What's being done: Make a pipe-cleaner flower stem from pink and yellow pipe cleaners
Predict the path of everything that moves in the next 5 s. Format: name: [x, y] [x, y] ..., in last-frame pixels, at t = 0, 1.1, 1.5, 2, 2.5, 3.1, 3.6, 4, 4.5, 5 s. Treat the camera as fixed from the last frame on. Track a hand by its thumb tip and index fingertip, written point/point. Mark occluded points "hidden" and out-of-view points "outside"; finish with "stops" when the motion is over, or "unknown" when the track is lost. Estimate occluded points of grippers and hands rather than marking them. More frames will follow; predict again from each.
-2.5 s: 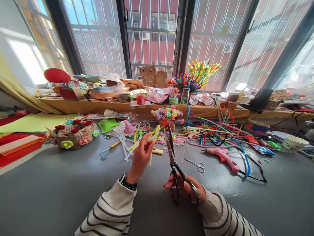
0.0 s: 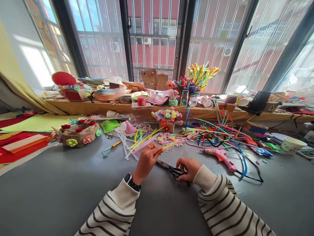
yellow pipe cleaner: [169, 146] [175, 145] [175, 149] [173, 153] [173, 154] [173, 152] [172, 149] stops
yellow pipe cleaner: [166, 147] [165, 135] [167, 135] [168, 137] [168, 137] [167, 136] [167, 138] [169, 138] [170, 139] [168, 137]
left hand: [161, 151]/[164, 147] [169, 144]/[168, 145] [172, 144]/[170, 141] [172, 146]/[172, 147] [173, 147]/[173, 149] [172, 146]/[171, 149] [172, 146]/[170, 147] [171, 146]/[170, 146] [171, 146]/[169, 148] [170, 145]/[168, 146]
right hand: [177, 181]/[177, 169] [186, 142]/[185, 141] [179, 144]/[180, 146] [175, 147]/[176, 150] [173, 149]/[174, 152] [168, 156]/[171, 150] [173, 152]/[171, 149] [176, 152]/[174, 148] stops

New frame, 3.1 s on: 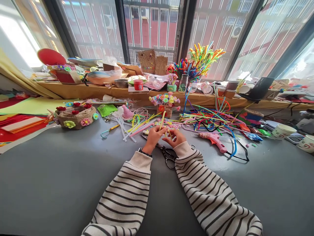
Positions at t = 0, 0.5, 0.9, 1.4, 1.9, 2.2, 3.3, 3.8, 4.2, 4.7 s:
right hand: [164, 138]/[167, 134] [169, 136]/[167, 133] [171, 136]/[170, 132] [171, 136]/[171, 131] [170, 136]/[171, 130] [171, 135]/[171, 132] stops

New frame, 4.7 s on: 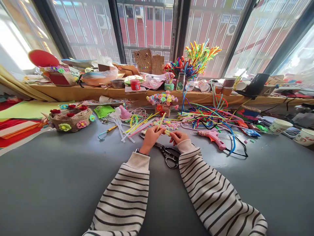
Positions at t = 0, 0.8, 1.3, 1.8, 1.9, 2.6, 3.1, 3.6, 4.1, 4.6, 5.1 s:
yellow pipe cleaner: [167, 132] [166, 132] [166, 132] [167, 131] [168, 129] [162, 143] [156, 136] hidden hidden hidden hidden
yellow pipe cleaner: [161, 121] [158, 120] [157, 120] [155, 120] [156, 120] [169, 131] [171, 132] [167, 137] [168, 133] [167, 136] [166, 135]
left hand: [165, 129]/[164, 132] [162, 127]/[160, 134] [161, 126]/[159, 133] [161, 126]/[160, 131] [160, 125]/[161, 130] [170, 134]/[169, 144] [164, 128]/[163, 132] [166, 130]/[165, 130] [167, 132]/[165, 131] [166, 132]/[166, 131] [164, 128]/[163, 131]
right hand: [170, 132]/[170, 137] [170, 135]/[168, 135] [170, 137]/[170, 136] [170, 135]/[170, 137] [171, 134]/[171, 137] [173, 130]/[170, 130] [185, 125]/[181, 127] [169, 133]/[169, 132] [169, 133]/[170, 135] [168, 135]/[169, 137] [161, 140]/[165, 133]

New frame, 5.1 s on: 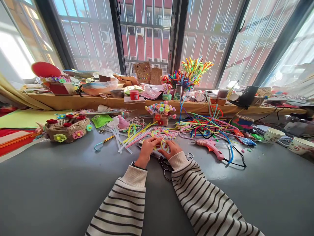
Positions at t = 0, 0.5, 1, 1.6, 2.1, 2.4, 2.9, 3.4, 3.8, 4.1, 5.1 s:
yellow pipe cleaner: hidden hidden hidden hidden hidden hidden [168, 135] [164, 138] [165, 140] [167, 140] [174, 139]
yellow pipe cleaner: [165, 146] [162, 144] [162, 143] [161, 142] [161, 143] [161, 142] [157, 133] [160, 136] [160, 140] [163, 141] [171, 141]
left hand: [162, 139]/[162, 141] [161, 138]/[160, 141] [160, 138]/[159, 140] [160, 138]/[158, 140] [159, 137]/[157, 139] [159, 137]/[157, 139] [160, 137]/[159, 129] [161, 138]/[162, 137] [164, 142]/[164, 139] [167, 144]/[166, 141] [168, 146]/[169, 146]
right hand: [159, 150]/[164, 144] [162, 148]/[162, 152] [163, 147]/[162, 151] [163, 148]/[162, 148] [163, 149]/[163, 150] [164, 146]/[163, 148] [172, 141]/[170, 139] [166, 143]/[167, 144] [168, 143]/[171, 140] [171, 142]/[173, 139] [171, 141]/[172, 140]

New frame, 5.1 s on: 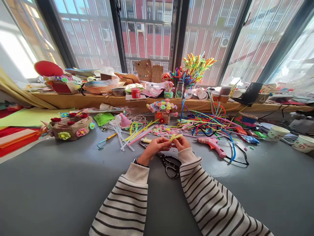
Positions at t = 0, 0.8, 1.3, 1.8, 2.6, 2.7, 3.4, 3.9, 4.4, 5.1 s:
yellow pipe cleaner: [176, 137] [170, 136] [170, 145] [171, 145] [171, 146] [172, 145] [171, 146] [169, 147] [167, 149] [127, 133]
yellow pipe cleaner: [173, 139] [162, 132] [169, 145] [170, 145] [169, 147] [169, 146] [170, 146] [168, 147] [166, 149] [126, 134]
left hand: [170, 143]/[171, 143] [162, 136]/[162, 134] [170, 143]/[170, 142] [170, 144]/[170, 143] [172, 146]/[171, 144] [172, 146]/[171, 144] [174, 145]/[173, 144] [173, 143]/[173, 149] [170, 139]/[171, 153] [138, 137]/[137, 134]
right hand: [173, 138]/[174, 138] [178, 137]/[177, 135] [172, 139]/[175, 135] [173, 140]/[173, 140] [174, 140]/[172, 136] [174, 140]/[171, 137] [174, 139]/[172, 139] [172, 140]/[171, 140] [172, 141]/[170, 141] [179, 135]/[178, 135]

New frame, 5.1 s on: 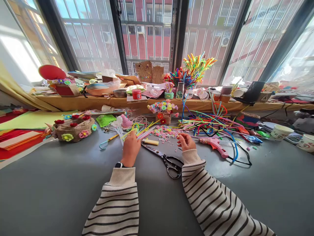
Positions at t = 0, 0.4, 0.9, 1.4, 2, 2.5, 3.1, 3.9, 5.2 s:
yellow pipe cleaner: [129, 134] [127, 136] [132, 133] [155, 142] [158, 136] [161, 138] [158, 138] [157, 137] [169, 140]
yellow pipe cleaner: [127, 135] [125, 138] [130, 134] [154, 144] [156, 137] [159, 138] [157, 138] [156, 137] [168, 141]
pink pipe cleaner: hidden [140, 134] [141, 125] [167, 143] [170, 144] [169, 144] [167, 143] [165, 142] [174, 142]
left hand: [139, 138]/[138, 134] [134, 141]/[135, 139] [138, 136]/[137, 135] [162, 147]/[161, 149] [166, 137]/[164, 136] [168, 140]/[167, 139] [164, 138]/[162, 142] [162, 137]/[161, 142] [173, 143]/[173, 148]
right hand: [180, 135]/[179, 135] [180, 136]/[181, 133] [177, 137]/[177, 136] [174, 137]/[173, 139] [175, 137]/[177, 140] [170, 142]/[170, 144] [164, 148]/[167, 140] [167, 147]/[168, 149] [174, 141]/[172, 140]

